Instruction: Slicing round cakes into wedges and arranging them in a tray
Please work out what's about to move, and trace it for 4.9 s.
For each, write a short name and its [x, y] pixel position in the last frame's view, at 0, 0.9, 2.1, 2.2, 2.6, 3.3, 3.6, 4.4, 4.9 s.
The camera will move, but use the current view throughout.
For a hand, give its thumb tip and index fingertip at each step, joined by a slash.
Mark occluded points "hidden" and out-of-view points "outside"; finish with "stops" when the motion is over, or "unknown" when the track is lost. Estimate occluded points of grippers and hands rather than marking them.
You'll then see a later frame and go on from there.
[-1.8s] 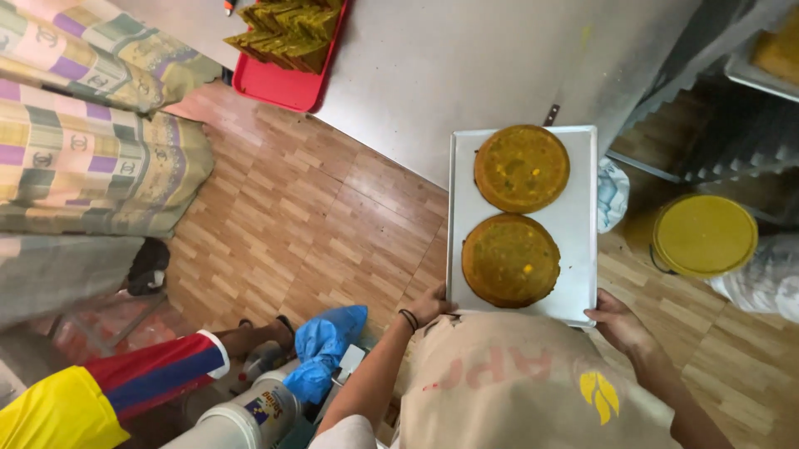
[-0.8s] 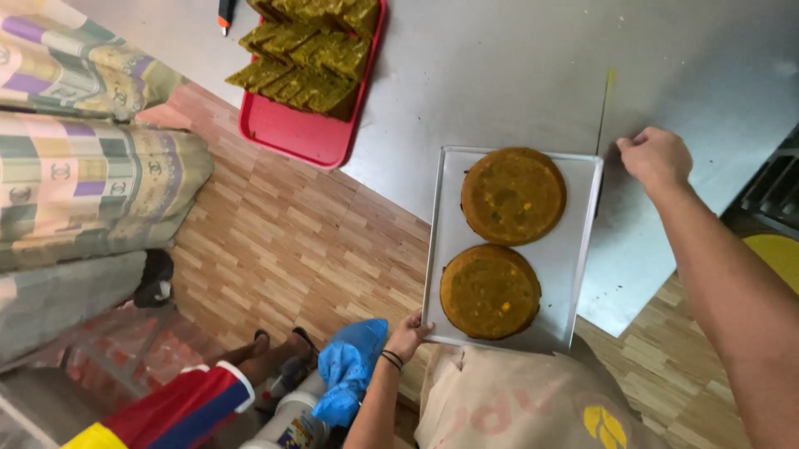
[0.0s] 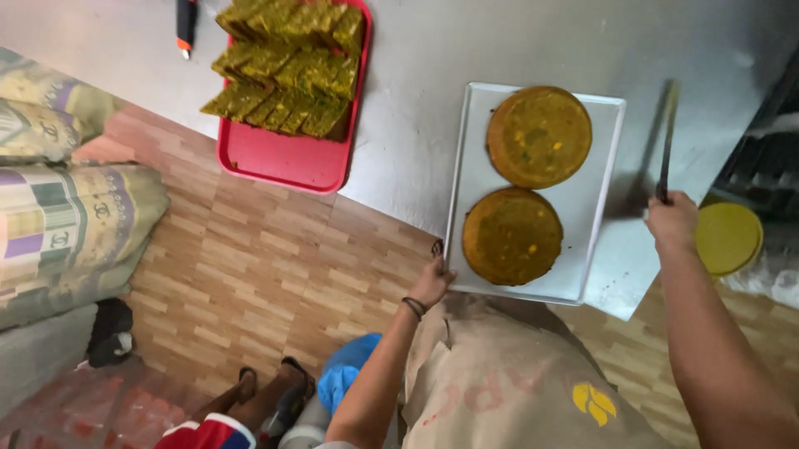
metal baking tray: [532, 193] [621, 128] [597, 144] stops
round yellow cake: [512, 236] [594, 168] [594, 165] [592, 166] [574, 170] [448, 163] stops
round yellow cake: [539, 136] [627, 65] stops
long thin knife: [667, 156] [682, 221] [662, 148] [654, 151] [623, 141] [591, 239] [569, 244] [553, 225] [526, 231]
left hand: [455, 272]/[458, 264] [585, 196]/[545, 162] [592, 136]/[559, 125] [589, 143]/[558, 132] [557, 165]/[539, 144] [439, 205]/[423, 166] [420, 191]/[406, 164] [478, 243]/[476, 225] [466, 219]/[452, 178]
right hand: [653, 197]/[652, 200] [704, 291]/[697, 292] [652, 160]/[647, 164] [648, 160]/[645, 162] [628, 161]/[623, 160] [570, 261]/[567, 263] [545, 286]/[543, 273] [574, 303]/[569, 289] [528, 294]/[530, 268]

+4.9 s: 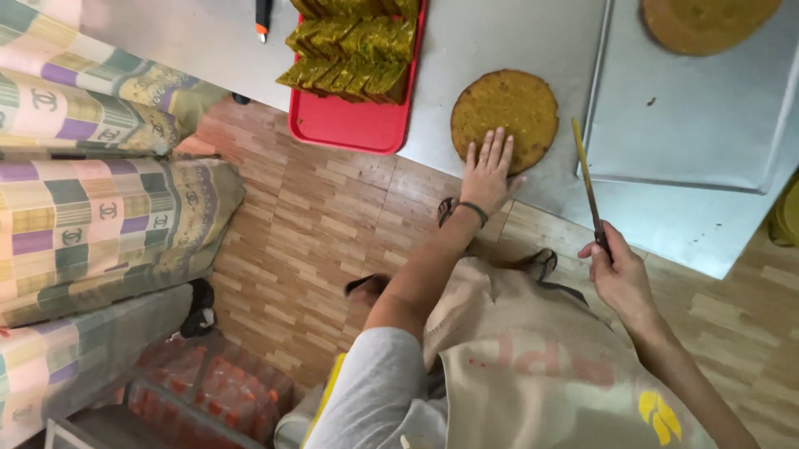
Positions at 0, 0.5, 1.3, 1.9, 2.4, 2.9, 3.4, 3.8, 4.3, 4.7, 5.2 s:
long thin knife: [591, 193] [512, 118] [499, 108] [492, 89] [492, 90] [496, 107] [500, 115] [493, 103] [501, 140] [508, 155] [511, 163]
left hand: [525, 176]/[509, 134] [484, 88]/[481, 73] [488, 82]/[486, 73] [488, 82]/[488, 74] [490, 83]/[488, 75] [489, 82]/[487, 74] [489, 82]/[488, 73] [489, 183]/[493, 128] [483, 154]/[495, 123] [474, 158]/[512, 132] [480, 160]/[513, 134]
right hand: [596, 244]/[598, 219] [518, 172]/[520, 136] [504, 158]/[506, 121] [497, 132]/[499, 99] [495, 136]/[499, 103] [502, 156]/[505, 122] [504, 162]/[507, 126] [496, 151]/[497, 117] [505, 195]/[507, 150] [509, 212]/[513, 161] [517, 219]/[515, 175]

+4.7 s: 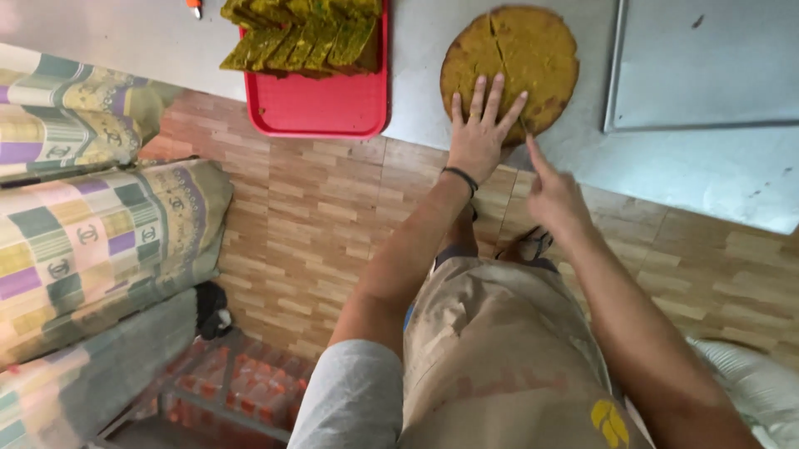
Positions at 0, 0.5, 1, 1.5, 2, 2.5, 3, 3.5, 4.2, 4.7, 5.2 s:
long thin knife: [526, 127] [529, 134] [540, 159] [551, 178] [610, 216] [613, 100] outside [738, 97] [759, 110] [682, 128] [445, 65]
yellow cake half: hidden hidden hidden hidden hidden hidden [478, 97] [479, 85] [496, 80] stops
left hand: [481, 131]/[525, 93] [488, 133]/[527, 95] [512, 142]/[526, 98] [511, 143]/[527, 96] [458, 230]/[437, 198] [511, 24]/outside outside [451, 96]/[443, 83] [470, 169]/[462, 162] [485, 147]/[483, 149] [484, 111]/[494, 115]
right hand: [534, 199]/[532, 134] [541, 202]/[535, 148] [555, 227]/[546, 173] [568, 246]/[560, 197] [615, 272]/[607, 243] [586, 143]/[583, 137] [600, 11]/[597, 7] [685, 155]/[687, 160] [745, 167]/[726, 165] [670, 193]/[659, 176] [468, 143]/[467, 92]

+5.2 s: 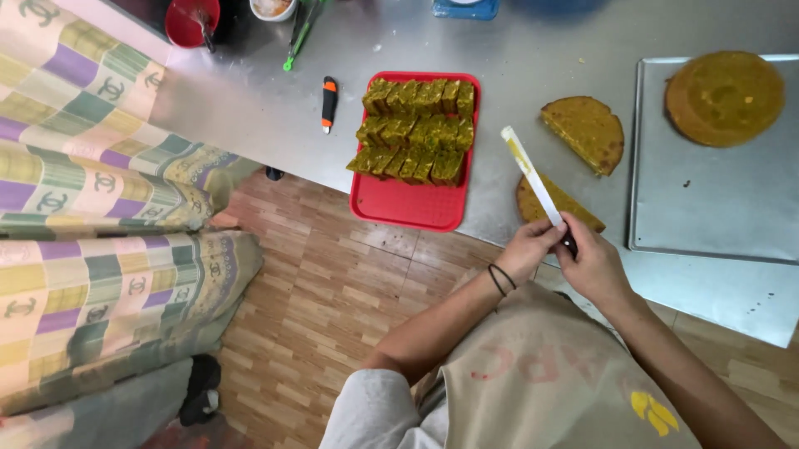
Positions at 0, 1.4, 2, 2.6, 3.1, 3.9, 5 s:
long thin knife: [542, 193] [313, 73] [635, 237] [632, 159] [673, 182] [745, 214] [715, 219]
orange and black utility cutter: [328, 104] [335, 100] [617, 275] [748, 330] outside outside [768, 237]
left hand: [566, 226]/[571, 230] [328, 117]/[320, 115] [584, 278]/[582, 252] [601, 188]/[605, 192] [634, 208]/[642, 215] [716, 249]/[723, 263] [685, 247]/[685, 244]
right hand: [559, 246]/[561, 212] [595, 331]/[602, 323] [637, 287]/[648, 260] [732, 344]/[718, 321] outside outside [767, 249]/[764, 232]

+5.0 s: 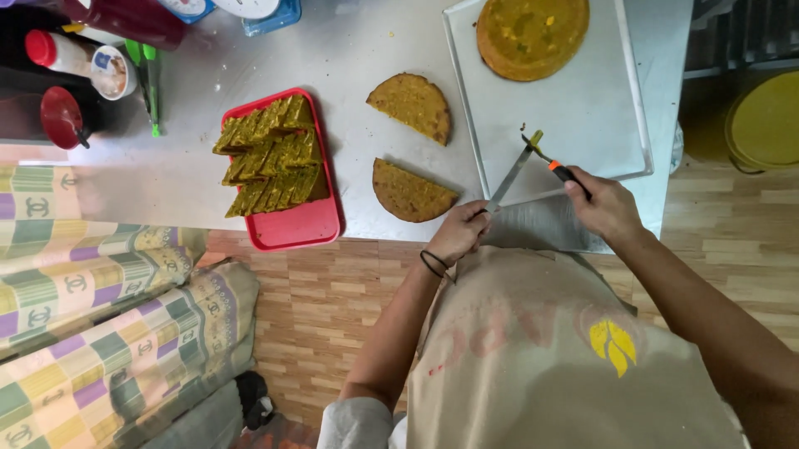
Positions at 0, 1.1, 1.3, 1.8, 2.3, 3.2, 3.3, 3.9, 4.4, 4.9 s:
long thin knife: [509, 178] [495, 174] [492, 185] [512, 173] [523, 182] [509, 176] [514, 177] [498, 183] [504, 182] [509, 180]
orange and black utility cutter: [568, 177] [600, 170] [577, 190] [540, 215] [588, 174] [555, 194] [553, 200] [614, 168] [567, 179] [562, 192]
left hand: [486, 216]/[496, 209] [475, 211]/[485, 215] [474, 212]/[481, 218] [483, 213]/[488, 203] [495, 220]/[503, 210] [486, 209]/[491, 197] [488, 210]/[493, 196] [471, 221]/[482, 215] [478, 219]/[483, 205] [473, 223]/[482, 208]
right hand: [565, 191]/[565, 172] [611, 174]/[595, 184] [584, 194]/[580, 182] [551, 220]/[546, 197] [587, 189]/[588, 173] [559, 205]/[555, 182] [557, 208]/[554, 186] [620, 170]/[602, 170] [561, 195]/[560, 171] [564, 199]/[563, 177]

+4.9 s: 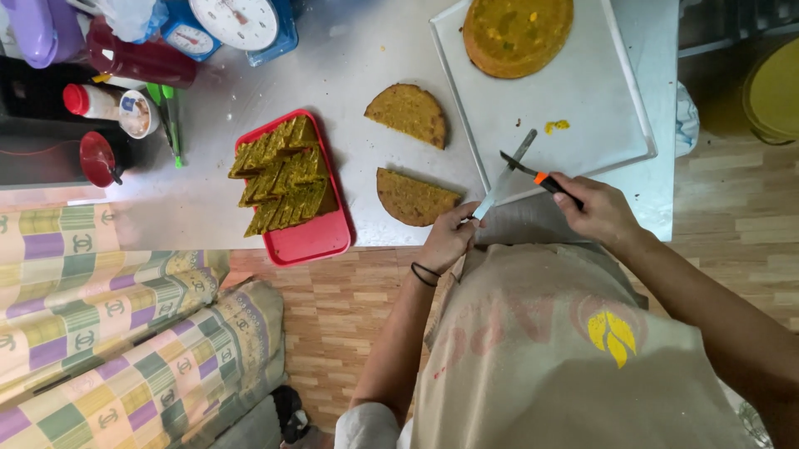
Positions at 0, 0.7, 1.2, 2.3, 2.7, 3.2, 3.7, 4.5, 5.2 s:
long thin knife: [502, 181] [500, 186] [444, 227] [493, 233] [448, 208] [445, 213] [446, 182] [414, 217] [411, 214]
orange and black utility cutter: [553, 187] [587, 166] [593, 141] [552, 170] [552, 170] hidden hidden hidden hidden
left hand: [471, 225]/[479, 210] [476, 226]/[480, 212] [456, 246]/[463, 256] [402, 206]/[384, 197] [428, 221]/[386, 218] [394, 196]/[374, 189] [385, 221]/[380, 220] [430, 232]/[402, 205] [428, 230]/[403, 204]
right hand: [558, 194]/[555, 173] [587, 170]/[584, 161] [595, 163]/[593, 143] [508, 279]/[500, 279] [467, 244]/[461, 248] [451, 241]/[450, 242] [445, 204]/[441, 199] [431, 247]/[429, 248] [426, 242]/[427, 250]

